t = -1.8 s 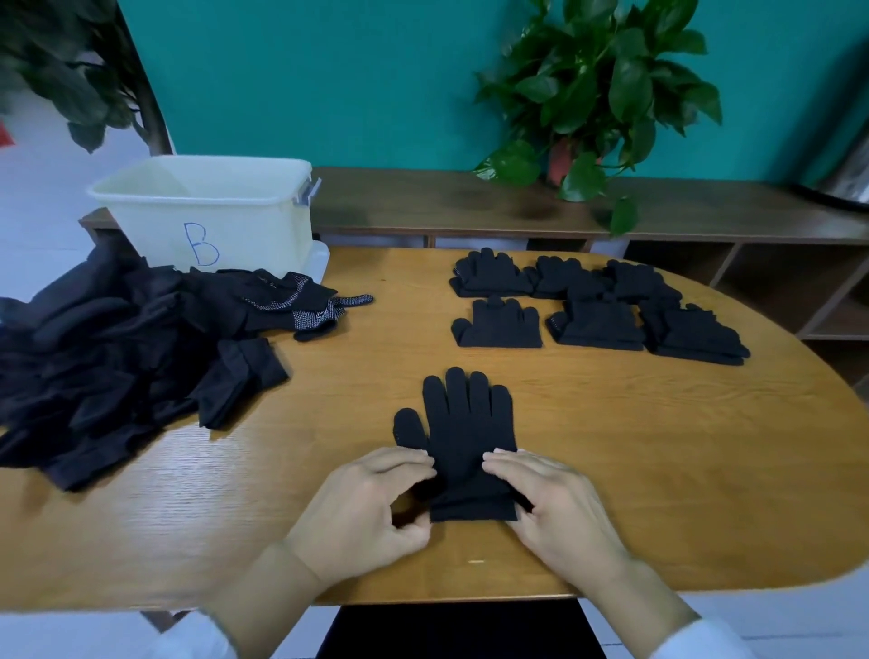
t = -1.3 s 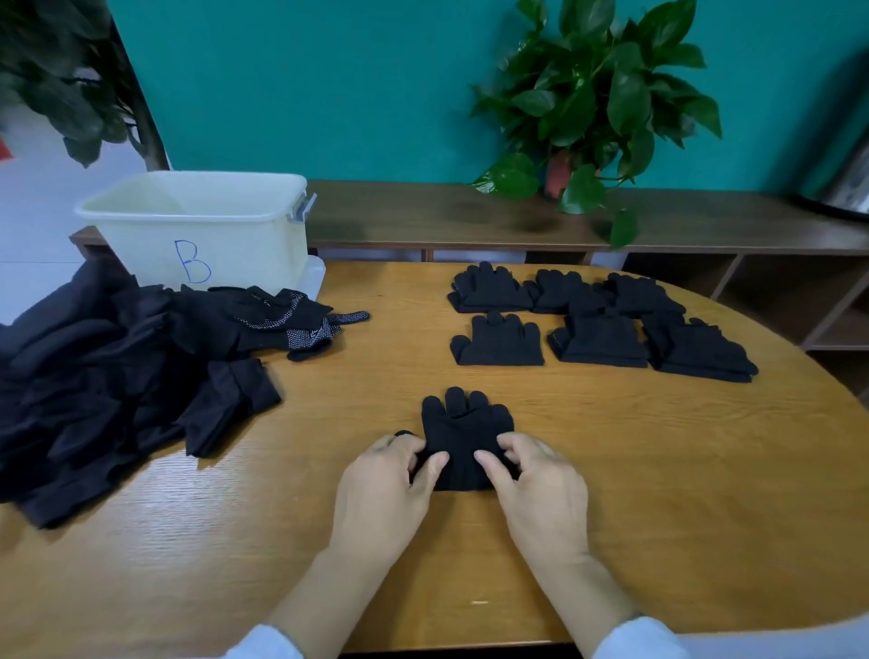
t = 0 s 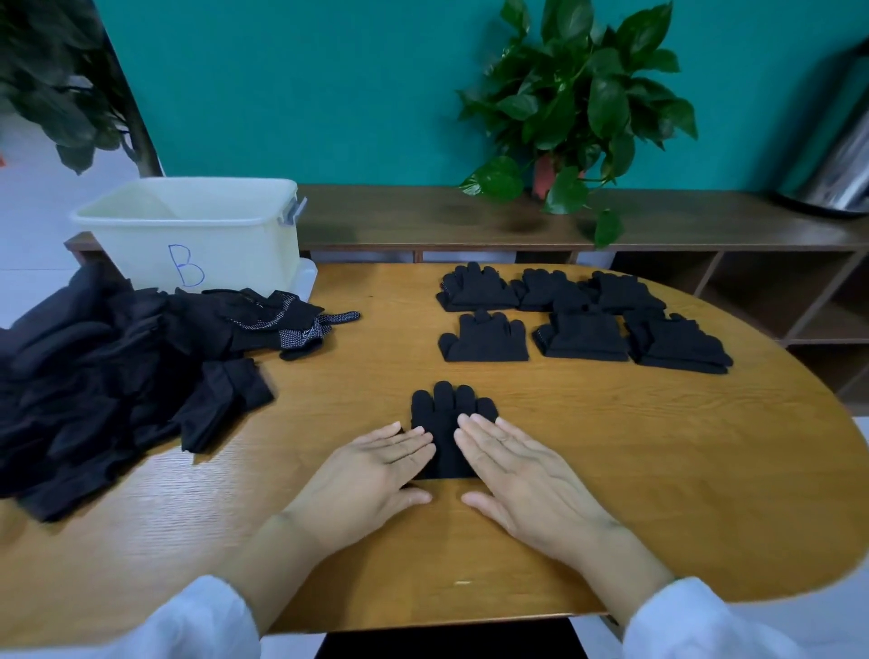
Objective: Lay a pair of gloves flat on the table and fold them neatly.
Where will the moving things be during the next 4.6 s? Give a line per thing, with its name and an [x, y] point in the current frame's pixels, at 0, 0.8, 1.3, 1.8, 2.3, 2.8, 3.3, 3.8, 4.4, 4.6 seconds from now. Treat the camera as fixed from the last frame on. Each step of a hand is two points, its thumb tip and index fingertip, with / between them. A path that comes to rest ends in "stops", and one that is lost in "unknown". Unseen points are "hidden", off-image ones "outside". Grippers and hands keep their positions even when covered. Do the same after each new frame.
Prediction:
pair of black knit gloves: [447, 433] [446, 420] [455, 375] [493, 275] [491, 290] [487, 335] [487, 333] stops
left hand: [428, 490]/[428, 454] [412, 464]/[434, 416] [409, 392]/[441, 357] [449, 316]/[481, 268] [456, 312]/[482, 280] [465, 357]/[481, 334] [467, 357]/[476, 343] [472, 351]/[474, 329] [307, 382]/[315, 363] [263, 357]/[272, 336]
right hand: [466, 487]/[465, 432] [473, 460]/[452, 421] [490, 399]/[465, 360] [527, 298]/[506, 263] [521, 311]/[501, 280] [513, 344]/[491, 334] [508, 379]/[495, 348] [519, 379]/[500, 342] [417, 386]/[394, 349] [376, 369]/[352, 334]

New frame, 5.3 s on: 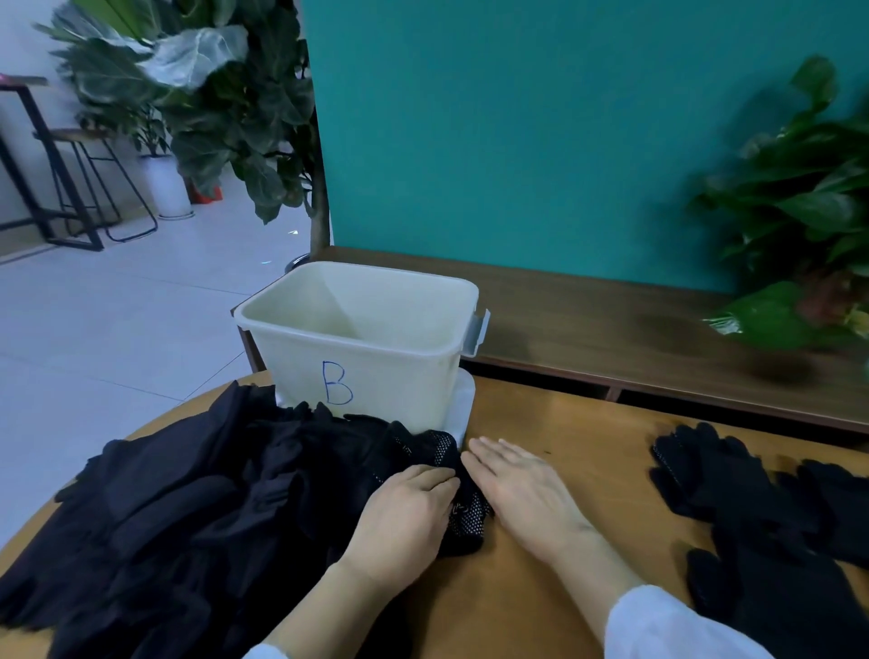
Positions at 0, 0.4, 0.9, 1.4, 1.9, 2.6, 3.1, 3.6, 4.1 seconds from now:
black glove with white grip dots: [448, 486] [457, 506] outside hidden outside outside outside outside outside
left hand: [452, 507]/[461, 495] [450, 463]/[460, 451] [522, 640]/outside unknown
right hand: [491, 505]/[468, 465] [491, 479]/[481, 439] outside/[631, 612] unknown

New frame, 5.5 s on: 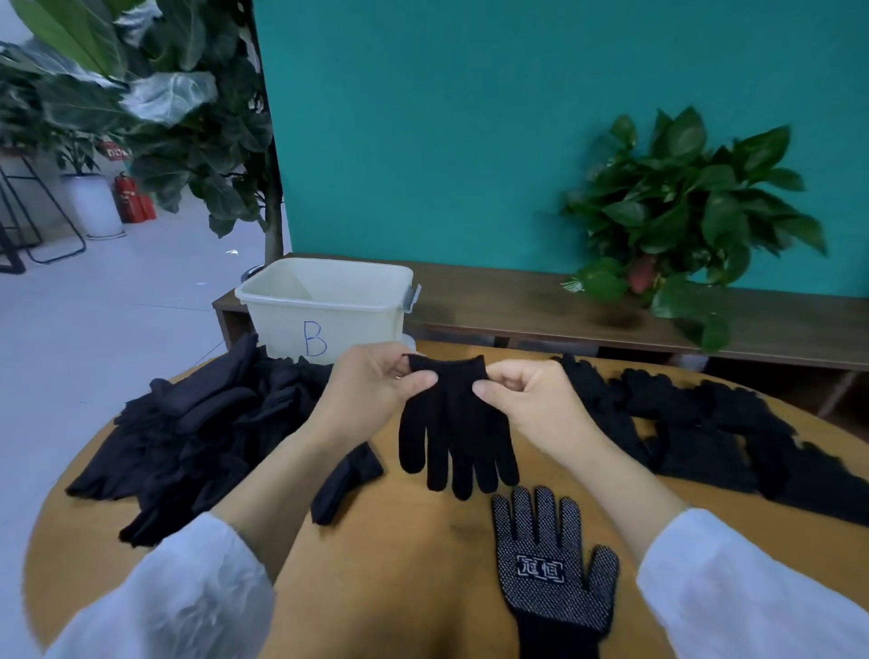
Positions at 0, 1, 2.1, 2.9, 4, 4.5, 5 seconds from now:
black glove with white grip dots: [455, 419] [587, 438] [566, 440] [566, 498] [546, 578] [546, 585] [544, 589]
left hand: [431, 377]/[437, 372] [608, 417]/[603, 385] [557, 402]/[562, 413] [542, 494]/[514, 509] [522, 639]/[534, 624] [503, 645]/[521, 628] [512, 647]/[531, 654]
right hand: [478, 384]/[467, 388] [583, 373]/[580, 381] [587, 397]/[633, 424] [583, 489]/[610, 517] outside/[561, 628] outside outside

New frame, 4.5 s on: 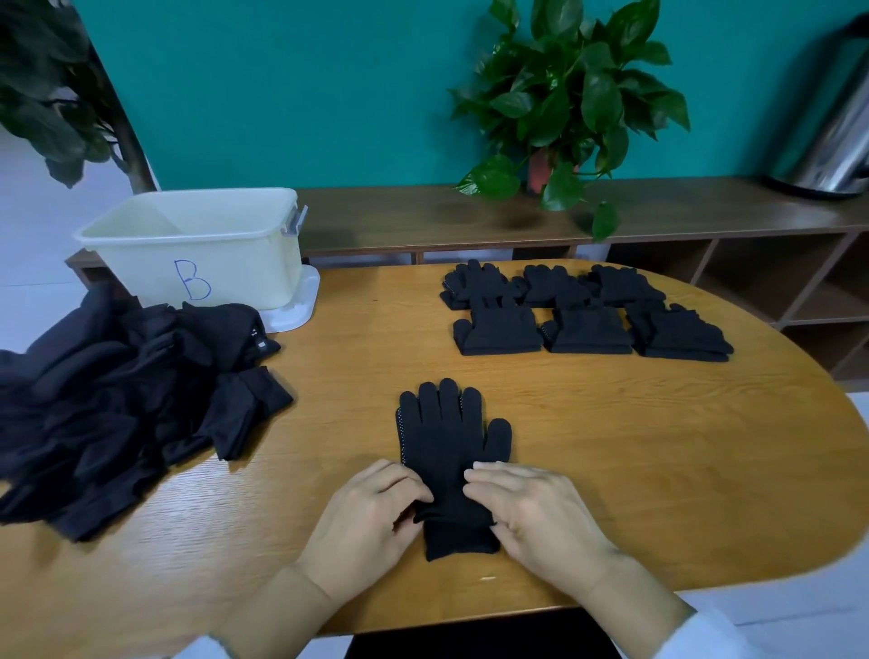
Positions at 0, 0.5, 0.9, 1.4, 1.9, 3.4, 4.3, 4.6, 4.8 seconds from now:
black glove with white grip dots: [454, 462] [451, 466] [449, 468] [453, 465] [454, 464] [457, 462] [445, 442] [443, 436] [440, 435]
left hand: [418, 518]/[431, 500] [422, 516]/[442, 518] [455, 449]/[440, 401] [438, 452]/[399, 385] [429, 481]/[402, 439] [445, 474]/[434, 417] [435, 473]/[424, 453] [417, 437]/[410, 434] [406, 442]/[406, 450]
right hand: [501, 561]/[468, 519] [510, 553]/[473, 522] [455, 445]/[446, 421] [466, 436]/[463, 383] [488, 457]/[472, 418] [483, 470]/[472, 416] [470, 472]/[466, 448] [470, 451]/[476, 426] [486, 458]/[479, 443]

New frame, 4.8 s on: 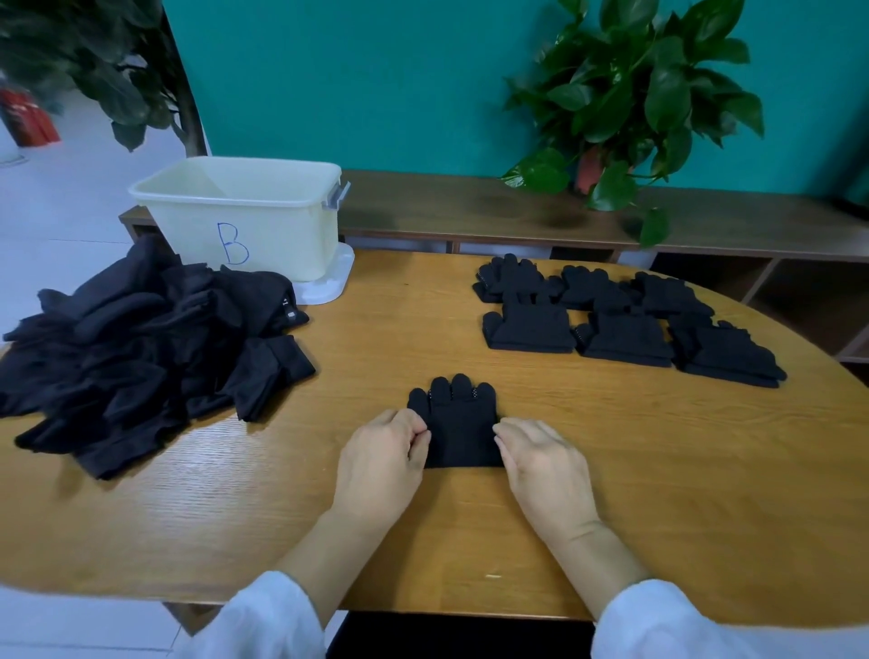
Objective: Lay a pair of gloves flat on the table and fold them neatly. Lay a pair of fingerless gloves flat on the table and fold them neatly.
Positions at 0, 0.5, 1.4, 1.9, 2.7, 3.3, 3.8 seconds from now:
black glove with white grip dots: [459, 425] [461, 423] [464, 410] [517, 334] [531, 304] [535, 318] [531, 322]
left hand: [424, 427]/[423, 436] [461, 470]/[459, 407] [455, 470]/[458, 428] [481, 354]/[496, 328] [489, 336]/[518, 300] [507, 344]/[518, 314] [507, 371]/[519, 332]
right hand: [504, 455]/[499, 438] [463, 480]/[467, 410] [498, 468]/[473, 423] [555, 375]/[538, 341] [563, 333]/[545, 300] [561, 334]/[545, 308] [546, 370]/[539, 328]

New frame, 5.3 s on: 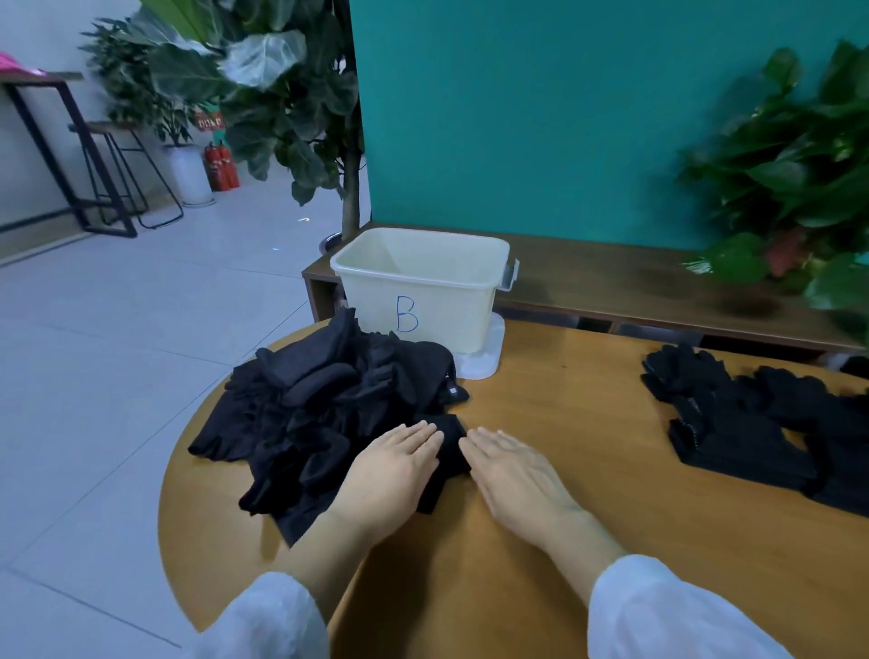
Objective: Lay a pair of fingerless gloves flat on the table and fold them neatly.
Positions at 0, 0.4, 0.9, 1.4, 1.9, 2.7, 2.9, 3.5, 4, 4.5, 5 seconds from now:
black fingerless glove: [437, 455] [443, 461] [521, 521] [511, 522] [601, 562] [671, 605] [682, 585] [676, 548] [654, 518] stops
left hand: [431, 466]/[434, 456] [443, 481]/[457, 453] [519, 564]/[546, 529] [549, 605]/[531, 561] [592, 603]/[589, 543] outside/[651, 563] [700, 653]/[659, 540] [693, 579]/[658, 496] [623, 546]/[596, 462] [423, 526]/[420, 452] [313, 430]/[312, 392]
right hand: [476, 495]/[464, 455] [500, 511]/[485, 488] [628, 648]/[606, 600] [567, 533]/[539, 488] [640, 640]/[647, 635] unknown

